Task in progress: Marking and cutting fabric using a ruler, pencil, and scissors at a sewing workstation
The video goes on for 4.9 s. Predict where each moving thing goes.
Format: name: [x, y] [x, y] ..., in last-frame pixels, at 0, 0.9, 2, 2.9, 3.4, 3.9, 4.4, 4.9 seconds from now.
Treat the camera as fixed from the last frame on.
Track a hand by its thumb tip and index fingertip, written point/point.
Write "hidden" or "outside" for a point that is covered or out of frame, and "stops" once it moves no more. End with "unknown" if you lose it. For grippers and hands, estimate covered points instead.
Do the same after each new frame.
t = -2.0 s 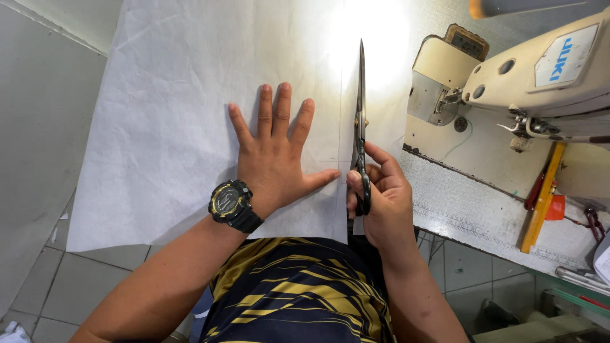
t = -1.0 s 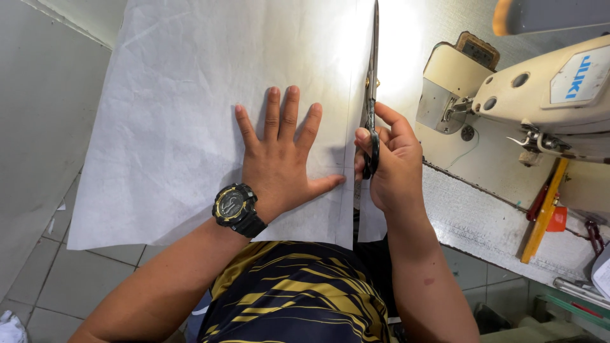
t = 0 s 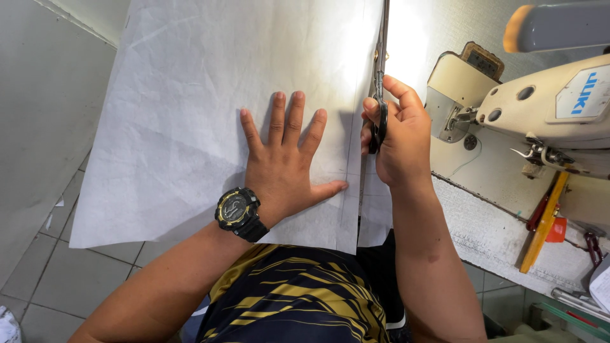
black tailor scissors: [380, 67] [385, 46] [401, 230] [399, 208] [394, 203] [392, 202] stops
large white fabric sheet: [224, 112] [224, 112] [229, 85] [220, 104] [215, 106] stops
left hand: [344, 188]/[324, 110] [345, 188]/[323, 110] [323, 138]/[318, 84] [304, 189]/[315, 128] stops
right hand: [368, 98]/[381, 79] [375, 68]/[386, 52] [418, 285]/[414, 241] [441, 247]/[412, 211] [438, 240]/[410, 205] [436, 240]/[407, 204] [437, 241]/[408, 206] [433, 246]/[404, 211]

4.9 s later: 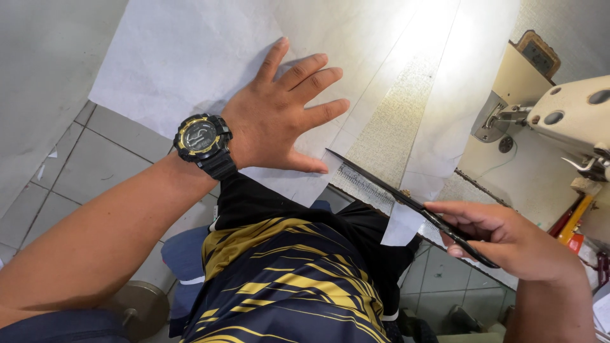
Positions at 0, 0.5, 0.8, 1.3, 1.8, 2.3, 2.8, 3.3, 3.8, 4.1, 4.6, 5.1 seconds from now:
black tailor scissors: [408, 201] [400, 237] [386, 250] [371, 245] [368, 242] [365, 238] [363, 233] [364, 229] [369, 165] [370, 174] [372, 151] [375, 128]
large white fabric sheet: [236, 62] [236, 101] [238, 103] [234, 110] [232, 105] stops
left hand: [324, 172]/[344, 107] [349, 137]/[361, 105] [351, 144]/[364, 109] [350, 146]/[363, 111] [350, 146]/[363, 111] [349, 147]/[362, 111] [348, 147]/[362, 113] [348, 149]/[362, 117] [348, 154]/[363, 121] [349, 152]/[355, 117] stops
right hand: [450, 249]/[423, 208] [415, 297]/[409, 250] [390, 298]/[390, 253] [366, 292]/[376, 247] [362, 289]/[373, 245] [356, 286]/[370, 244] [351, 278]/[369, 237] [352, 267]/[369, 228] [350, 244]/[366, 205] [353, 233]/[374, 195] [355, 208]/[374, 172] [360, 186]/[378, 149]

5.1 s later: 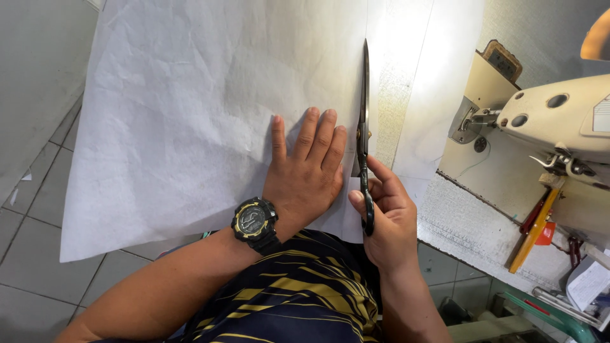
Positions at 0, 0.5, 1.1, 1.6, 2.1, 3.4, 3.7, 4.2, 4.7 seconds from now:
black tailor scissors: [363, 139] [366, 115] [369, 98] [375, 99] [375, 97] [373, 63] [372, 52] [374, 36] [376, 24]
left hand: [339, 162]/[343, 128] [341, 163]/[343, 129] [347, 163]/[351, 132] [340, 170]/[368, 135] [364, 196]/[379, 148] [358, 207]/[369, 156] [358, 208]/[367, 158] stops
right hand: [353, 195]/[367, 158] [355, 169]/[367, 133] [360, 152]/[371, 117] [376, 150]/[380, 117] [373, 148]/[378, 115] [366, 110]/[373, 83] [364, 100]/[374, 74] [369, 80]/[376, 57] [367, 66]/[374, 45]

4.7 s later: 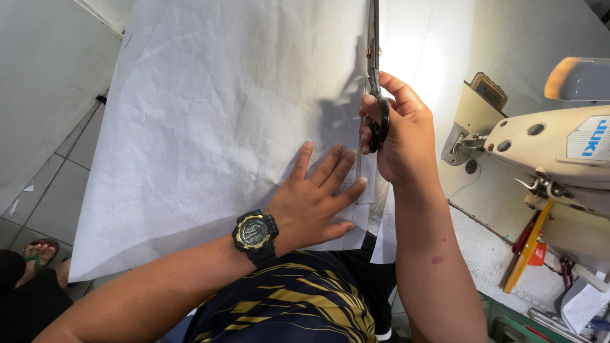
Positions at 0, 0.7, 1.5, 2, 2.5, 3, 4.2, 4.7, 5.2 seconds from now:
black tailor scissors: [374, 62] [375, 46] [398, 146] [490, 245] [502, 217] [496, 228] stops
large white fabric sheet: [235, 133] [235, 133] [235, 133] [273, 125] [305, 135] [325, 146] stops
left hand: [352, 227]/[364, 182] [352, 227]/[364, 183] [359, 226]/[364, 185] [375, 201]/[370, 174] [383, 184]/[390, 154] [383, 180]/[394, 157] stops
right hand: [366, 97]/[372, 78] [368, 77]/[373, 63] [399, 206]/[410, 164] [470, 282]/[490, 266] [463, 248]/[480, 230] [394, 226]/[414, 205] stops

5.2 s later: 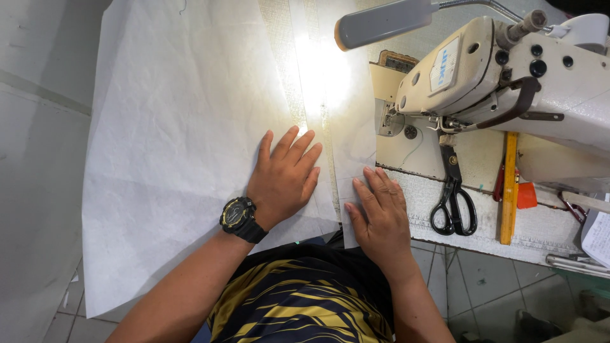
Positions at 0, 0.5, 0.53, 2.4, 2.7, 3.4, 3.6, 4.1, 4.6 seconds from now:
large white fabric sheet: [195, 145] [195, 145] [195, 145] [195, 145] [195, 145] [195, 145] [195, 145] [168, 126] [172, 129]
wide collar-shaped white fabric piece: [351, 122] [351, 122] [351, 122] [270, 103] [264, 102] [276, 123] [276, 123] [274, 120] [274, 117]
narrow white fabric strip: [309, 88] [309, 88] [309, 88] hidden [190, 90] [220, 76] [221, 77] [222, 75] [224, 85]
right hand: [345, 204]/[354, 179] [345, 203]/[356, 179] [346, 202]/[357, 179] [296, 243]/[283, 188] [299, 245]/[284, 190] [343, 226]/[329, 205] [338, 233]/[324, 214] [341, 246]/[336, 228] [307, 251]/[294, 247]

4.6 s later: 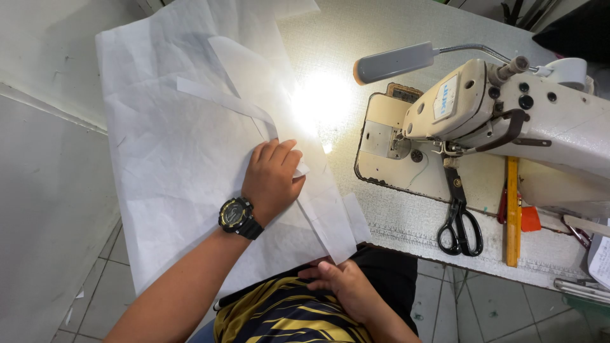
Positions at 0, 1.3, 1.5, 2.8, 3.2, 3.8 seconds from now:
large white fabric sheet: [214, 143] [212, 170] [213, 174] outside [201, 167] outside
wide collar-shaped white fabric piece: [291, 138] [296, 159] [300, 161] [87, 138] hidden hidden
narrow white fabric strip: [248, 109] [200, 98] [190, 93] [55, 269] hidden hidden
left hand: [296, 172]/[297, 159] [254, 159]/[258, 144] [241, 146]/[246, 135] [85, 249]/[102, 208] [216, 271]/[207, 322] unknown
right hand: [320, 263]/[306, 260] [350, 247]/[350, 234] [352, 250]/[351, 237] [245, 270]/[201, 243] [236, 321]/[242, 231] outside/[349, 339]

